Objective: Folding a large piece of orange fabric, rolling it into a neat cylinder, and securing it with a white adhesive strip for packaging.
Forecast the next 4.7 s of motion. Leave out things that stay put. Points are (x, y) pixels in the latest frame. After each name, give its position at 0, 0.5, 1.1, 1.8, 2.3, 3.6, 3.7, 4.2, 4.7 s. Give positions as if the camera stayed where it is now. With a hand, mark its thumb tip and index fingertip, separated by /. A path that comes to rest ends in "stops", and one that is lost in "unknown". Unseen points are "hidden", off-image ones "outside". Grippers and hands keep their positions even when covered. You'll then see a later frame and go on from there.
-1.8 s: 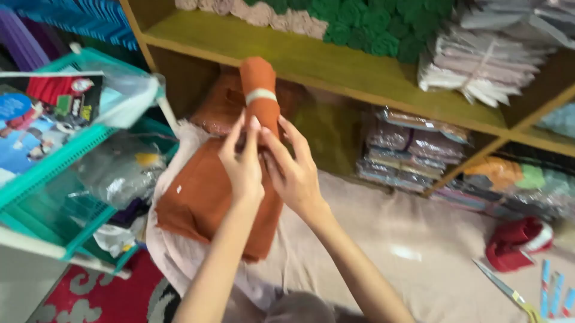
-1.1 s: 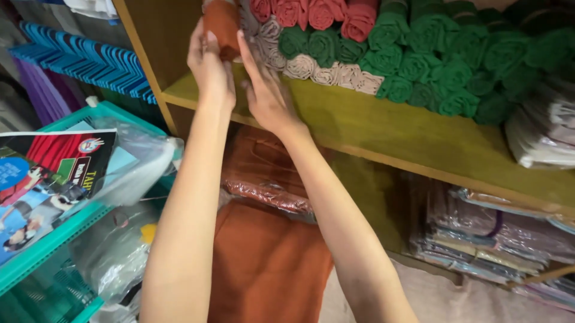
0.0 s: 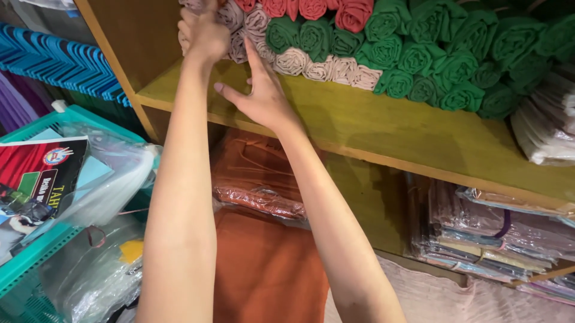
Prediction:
orange fabric piece: (265, 271) (265, 271) (265, 271) (265, 271) (249, 281) outside outside outside outside
left hand: (213, 38)/outside (219, 46)/(196, 13) outside/(294, 299) outside/(277, 310) outside/(278, 312) outside outside outside outside
right hand: (218, 87)/(247, 37) (228, 85)/(258, 34) (325, 240)/(328, 220) outside outside (545, 318)/(546, 322) outside outside outside

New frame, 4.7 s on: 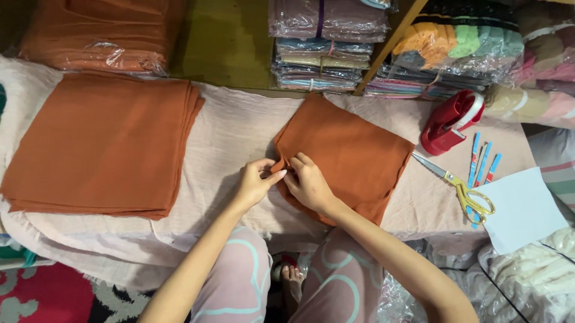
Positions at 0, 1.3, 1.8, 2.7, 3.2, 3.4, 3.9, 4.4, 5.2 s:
orange fabric piece: (346, 160) (355, 180) (306, 174) (298, 169) (301, 169) (301, 169) (301, 169) (299, 170) (301, 166)
left hand: (286, 175)/(279, 165) (134, 151)/(116, 139) (161, 105)/(151, 99) (218, 121)/(213, 101) (241, 234)/(251, 204) (238, 226)/(252, 205) (240, 218)/(249, 208) (234, 217)/(248, 204) (176, 199)/(191, 175)
right hand: (286, 176)/(293, 174) outside (463, 126)/(461, 119) (399, 128)/(415, 99) (376, 238)/(382, 204) (388, 228)/(381, 207) (393, 226)/(384, 211) (401, 215)/(395, 203) (435, 206)/(431, 192)

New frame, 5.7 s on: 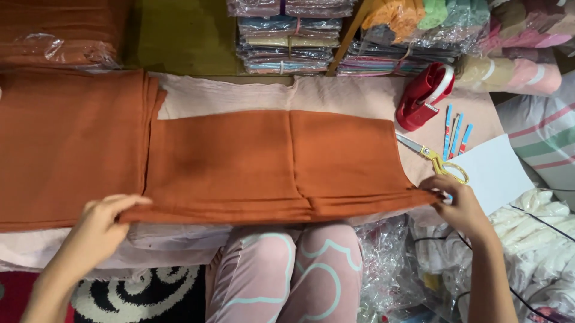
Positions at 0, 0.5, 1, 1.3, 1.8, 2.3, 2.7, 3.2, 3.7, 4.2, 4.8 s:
orange fabric piece: (279, 166) (280, 146) (275, 143) (277, 144) (256, 142) (261, 132) (263, 134) (284, 133) (270, 89) (260, 134) (261, 134)
left hand: (124, 225)/(151, 199) (170, 134)/(159, 126) (168, 156)/(150, 154) (175, 147)/(144, 150) (177, 129)/(160, 126) (248, 120)/(253, 126) (257, 111)/(249, 93) (267, 92)/(292, 64) (245, 103)/(246, 103) (238, 181)/(239, 177) (244, 175)/(249, 172)
right hand: (440, 209)/(423, 190) (386, 137)/(396, 131) (377, 142)/(396, 150) (382, 134)/(390, 138) (327, 109)/(328, 115) (260, 102)/(251, 122) (272, 119)/(250, 120) (310, 91)/(320, 89) (310, 102)/(313, 115) (287, 182)/(287, 181) (274, 176)/(279, 175)

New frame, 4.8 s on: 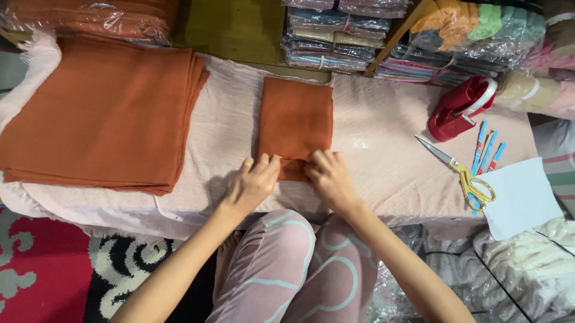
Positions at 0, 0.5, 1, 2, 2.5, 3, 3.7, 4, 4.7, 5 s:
orange fabric piece: (296, 128) (296, 127) (296, 127) (295, 117) (296, 110) (295, 103) (295, 94) (299, 93) (298, 86) (299, 85)
left hand: (273, 167)/(278, 165) (269, 172)/(274, 161) (275, 147)/(268, 138) (281, 126)/(272, 128) (280, 120)/(273, 114) (286, 101)/(273, 96) (280, 112)/(281, 90) (284, 100)/(283, 87) (286, 76)/(289, 71) (288, 70)/(288, 67)
right hand: (303, 172)/(308, 173) (307, 176)/(305, 164) (312, 154)/(313, 147) (313, 139)/(310, 137) (308, 139)/(313, 128) (310, 120)/(309, 111) (300, 111)/(304, 96) (300, 109)/(305, 91) (305, 92)/(306, 77) (306, 88)/(309, 80)

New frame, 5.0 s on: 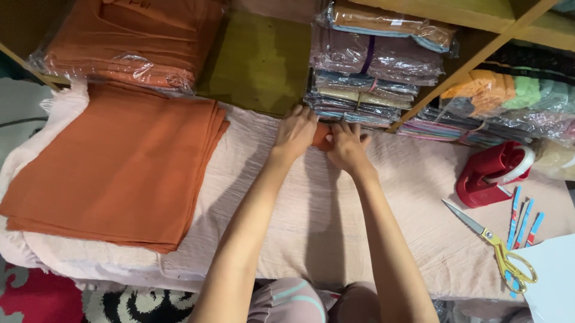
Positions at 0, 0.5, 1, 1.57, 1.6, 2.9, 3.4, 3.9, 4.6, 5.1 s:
orange fabric piece: (322, 136) (342, 151) (341, 191) (353, 230) (354, 229) (368, 231) (377, 238) (364, 233) stops
white adhesive strip with blue back: (524, 222) (524, 222) (524, 222) (524, 222) (524, 222) outside (354, 221) (359, 237) (347, 243) (347, 244)
left hand: (311, 122)/(312, 119) (344, 120)/(334, 121) (335, 233)/(325, 200) (351, 252)/(341, 220) (352, 253)/(342, 220) (367, 258)/(358, 225) (369, 265)/(368, 230) (362, 261)/(356, 229) (362, 268)/(349, 233) (365, 272)/(351, 231)
right hand: (328, 140)/(332, 131) (337, 150)/(343, 135) (356, 195)/(342, 187) (469, 216)/(463, 217) (484, 215)/(480, 218) outside (382, 236)/(386, 240) (367, 243)/(402, 234) (354, 250)/(357, 230) (357, 255)/(368, 229)

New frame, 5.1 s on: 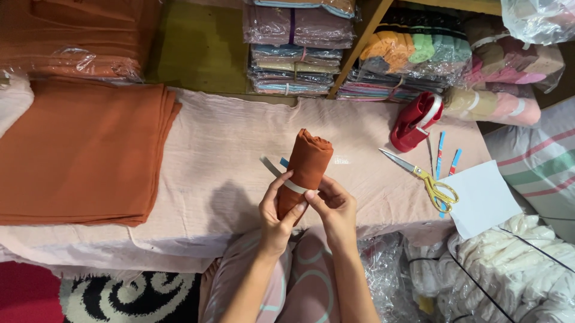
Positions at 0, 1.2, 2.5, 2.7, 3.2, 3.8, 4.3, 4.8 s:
orange fabric piece: (304, 175) (330, 185) (325, 190) (324, 192) (323, 192) (320, 192) (317, 185) (300, 184)
white adhesive strip with blue back: (295, 187) (300, 179) (297, 187) (296, 192) (291, 196) (296, 201) (309, 204) (297, 194)
left hand: (309, 204)/(296, 173) (316, 206)/(311, 172) (299, 188)/(281, 172) (295, 186)/(284, 181) (291, 192)/(285, 197) (297, 198)/(301, 193) (323, 212)/(315, 188) (315, 195)/(302, 180)
right hand: (303, 192)/(311, 172) (307, 198)/(322, 178) (298, 203)/(314, 182) (297, 206)/(315, 184) (294, 216)/(312, 190) (302, 209)/(312, 186) (344, 192)/(330, 170) (318, 185)/(308, 187)

